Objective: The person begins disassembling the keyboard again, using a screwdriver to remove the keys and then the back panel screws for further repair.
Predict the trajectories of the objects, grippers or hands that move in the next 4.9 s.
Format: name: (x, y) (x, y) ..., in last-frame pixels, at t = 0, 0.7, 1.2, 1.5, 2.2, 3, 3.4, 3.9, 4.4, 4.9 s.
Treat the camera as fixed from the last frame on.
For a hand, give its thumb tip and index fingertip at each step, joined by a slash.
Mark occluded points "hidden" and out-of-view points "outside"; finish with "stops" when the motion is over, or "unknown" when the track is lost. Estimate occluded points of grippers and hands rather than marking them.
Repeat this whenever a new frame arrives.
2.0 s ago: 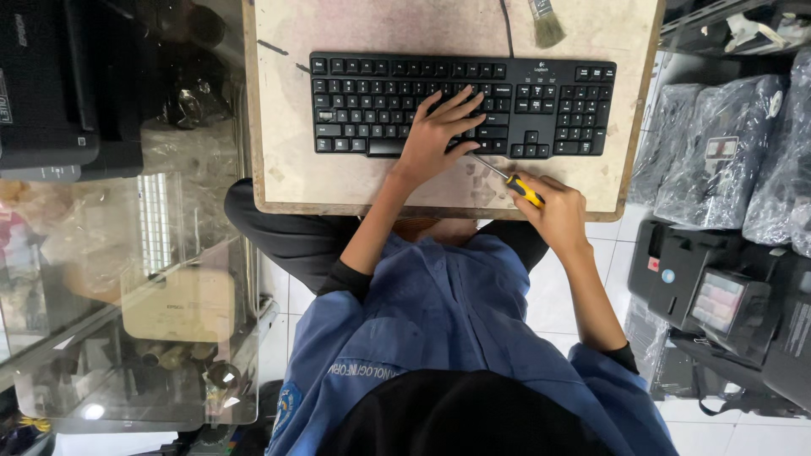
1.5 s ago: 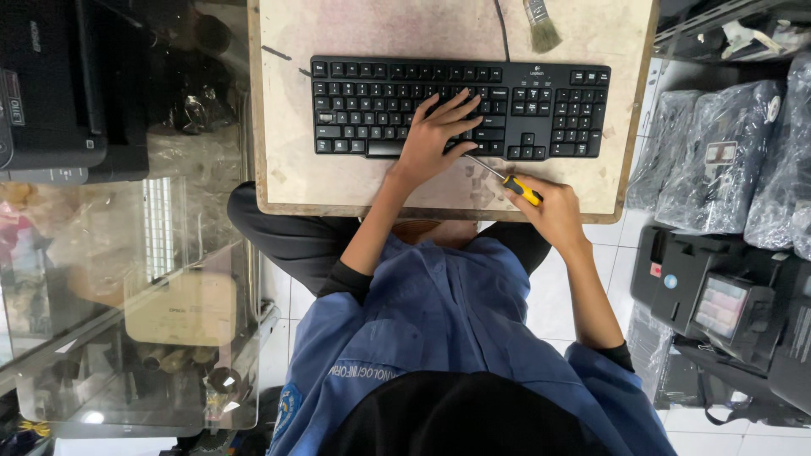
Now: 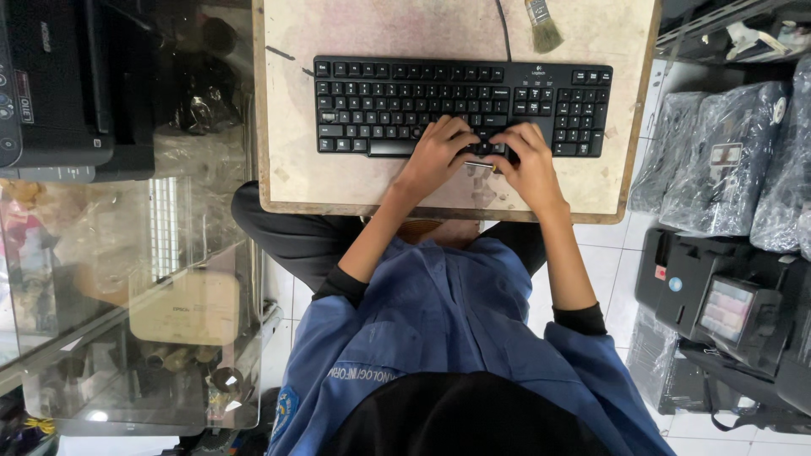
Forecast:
yellow and black screwdriver: (499, 167) (493, 167) (493, 167) (493, 167) (493, 167) (493, 167) (491, 168) (487, 173) (485, 174) (548, 155)
small black keycap: hidden (432, 128) (450, 39) (449, 40) (456, 34) stops
small black keycap: hidden (523, 151) (486, 38) (483, 38) (483, 38) (471, 31) stops
small black keycap: hidden hidden hidden hidden (487, 136) (484, 34) stops
left hand: (475, 154)/(475, 143) (464, 129)/(466, 113) (452, 45)/(456, 30) (449, 48)/(454, 32) (456, 43)/(460, 27) (453, 39)/(457, 24) (438, 51)/(445, 26) (501, 71)/(495, 29) (502, 75)/(490, 29) (475, 83)/(464, 38)
right hand: (484, 157)/(491, 141) (498, 157)/(498, 141) (476, 49)/(479, 32) (487, 82)/(495, 80) (470, 141)/(476, 130) (467, 42)/(471, 16) (493, 183)/(511, 167) (504, 190)/(510, 172) (501, 188)/(508, 172) (527, 158)/(539, 174)

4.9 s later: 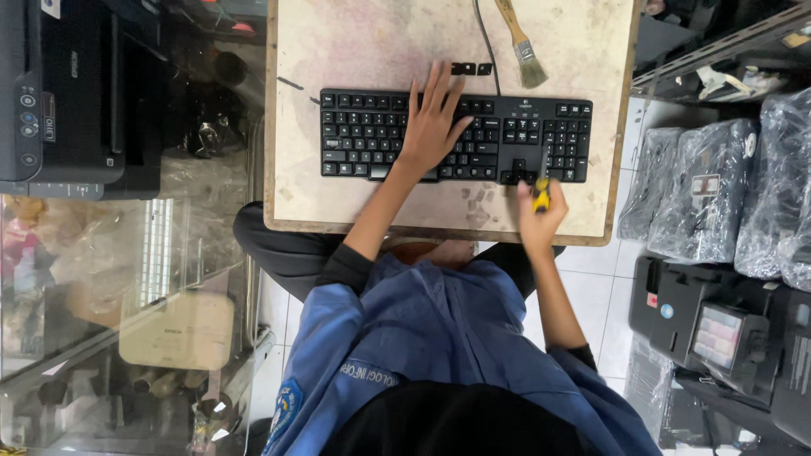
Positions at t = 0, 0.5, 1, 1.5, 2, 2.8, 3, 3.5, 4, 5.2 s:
yellow and black screwdriver: (542, 181) (507, 46) (503, 47) (495, 52) (498, 54) (504, 199) (505, 198) (502, 198) (504, 195) (494, 184)
left hand: (474, 115)/(465, 75) (460, 141)/(448, 106) (460, 142)/(449, 107) (459, 142)/(448, 107) (460, 143)/(448, 107) (441, 180)/(442, 162) (440, 182)/(442, 163) (441, 178)/(440, 166) stops
right hand: (523, 183)/(534, 198) (495, 55)/(495, 55) (493, 63)/(497, 61) (483, 70)/(492, 61) (494, 65)/(497, 59) (503, 212)/(512, 200) (505, 212)/(511, 197) (505, 209)/(508, 195) (506, 206)/(511, 192) (495, 194)/(496, 183)

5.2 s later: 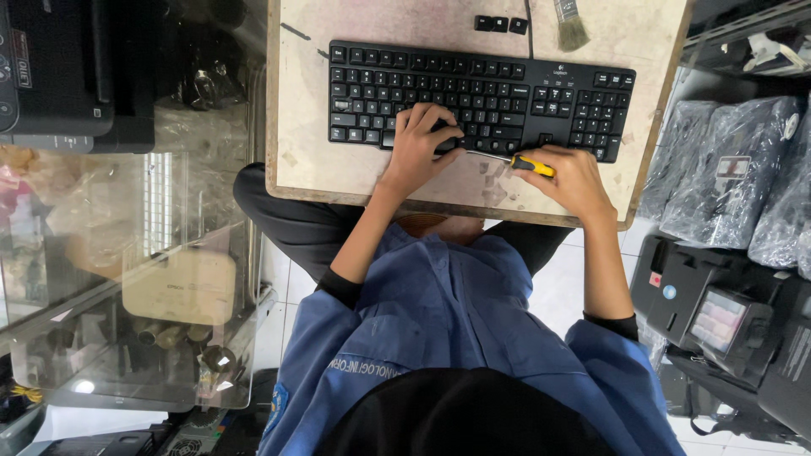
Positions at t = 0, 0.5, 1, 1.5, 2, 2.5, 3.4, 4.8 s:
yellow and black screwdriver: (514, 161) (510, 162) (536, 162) (535, 158) (510, 177) (507, 166) (487, 177) (479, 160)
small black keycap: (454, 143) (451, 143) (450, 74) (463, 28) stops
left hand: (462, 148)/(457, 139) (461, 147)/(457, 138) (464, 78)/(456, 66) (458, 39)/(456, 24) (437, 152)/(435, 134) (431, 156)/(433, 137) (430, 158)/(430, 138) (412, 166)/(389, 130)
right hand: (515, 172)/(516, 159) (514, 174)/(516, 160) (534, 173)/(537, 161) (530, 168)/(539, 154) (513, 190)/(515, 173) (514, 179)/(509, 162) (489, 190)/(491, 174) (484, 166)/(482, 152)

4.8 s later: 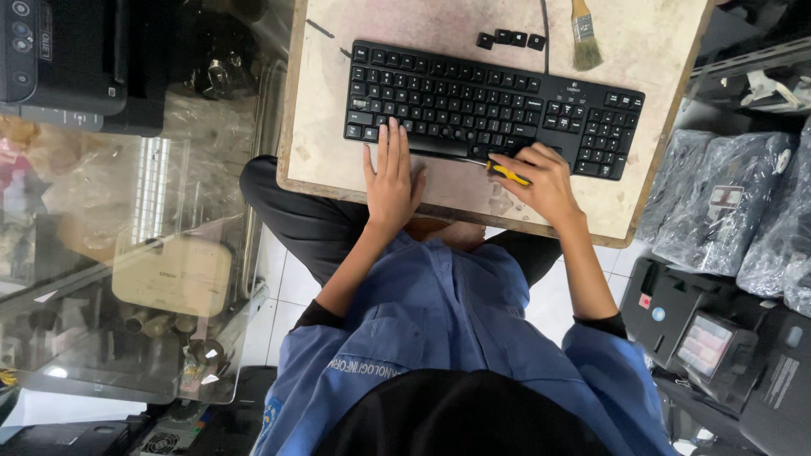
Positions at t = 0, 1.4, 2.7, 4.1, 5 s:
yellow and black screwdriver: (490, 166) (481, 165) (465, 171) (468, 177) (627, 153)
long black spacebar keycap: (432, 146) (432, 146) (431, 143) (435, 36) (437, 26)
left hand: (423, 168)/(404, 130) (424, 169)/(403, 130) (432, 160)/(436, 129) (422, 45)/(441, 34) (357, 86)/(344, 60)
right hand: (494, 172)/(494, 158) (490, 171)/(487, 163) (464, 180)/(470, 164) (460, 188)/(476, 176) (615, 149)/(616, 166)

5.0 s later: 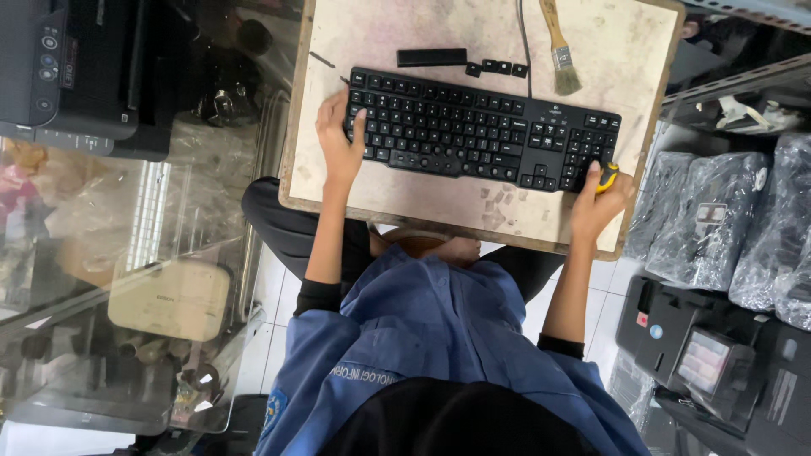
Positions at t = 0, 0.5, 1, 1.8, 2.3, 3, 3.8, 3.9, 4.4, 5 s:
yellow and black screwdriver: (612, 168) (537, 177) (442, 195) (438, 187) (438, 186) (442, 190) (439, 188) (437, 187) (427, 186) (428, 183)
left hand: (359, 109)/(347, 86) (374, 129)/(355, 97) (393, 157)/(398, 149) (394, 164)/(394, 152) (394, 164)/(393, 152) (388, 158)/(383, 150) (389, 161)/(386, 151) (389, 160)/(386, 150) (388, 160)/(385, 148) (376, 158)/(375, 142)
right hand: (600, 165)/(603, 181) (513, 183)/(528, 185) (441, 209)/(445, 188) (433, 198)/(439, 192) (435, 200)/(440, 193) (438, 199)/(444, 186) (436, 198)/(440, 189) (434, 200)/(439, 192) (419, 193)/(423, 185) (427, 194)/(432, 184)

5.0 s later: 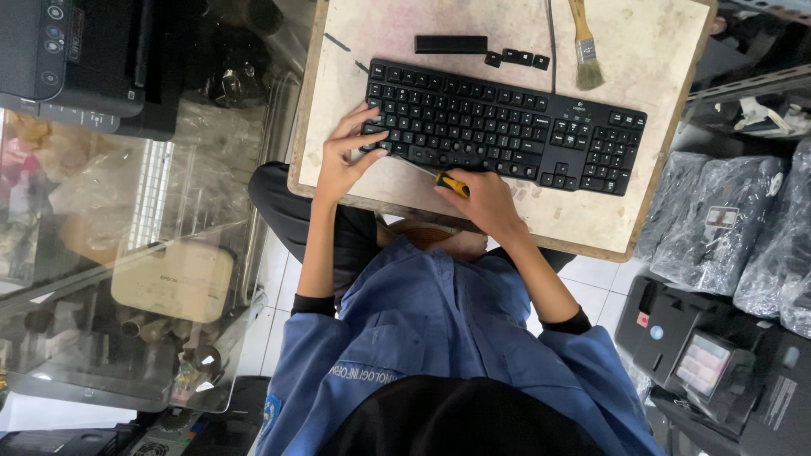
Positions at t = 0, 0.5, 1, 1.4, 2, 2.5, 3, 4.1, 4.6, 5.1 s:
yellow and black screwdriver: (440, 177) (433, 178) (433, 178) (432, 175) (423, 174) (419, 173) (418, 177) (475, 163) stops
left hand: (388, 150)/(389, 133) (391, 149)/(393, 139) (393, 149)/(396, 141) (393, 149)/(396, 141) (379, 141)/(385, 131) (380, 135)/(382, 117) (428, 121)/(433, 80) (375, 153)/(375, 132) (374, 155)/(379, 141) (376, 153)/(370, 142)
right hand: (439, 189)/(444, 179) (428, 188)/(433, 181) (428, 188)/(432, 188) (428, 186)/(441, 197) (423, 184)/(429, 177) (417, 187)/(423, 180) (414, 184)/(412, 188) (445, 169)/(452, 141) (387, 155)/(391, 139) (384, 156)/(391, 143)

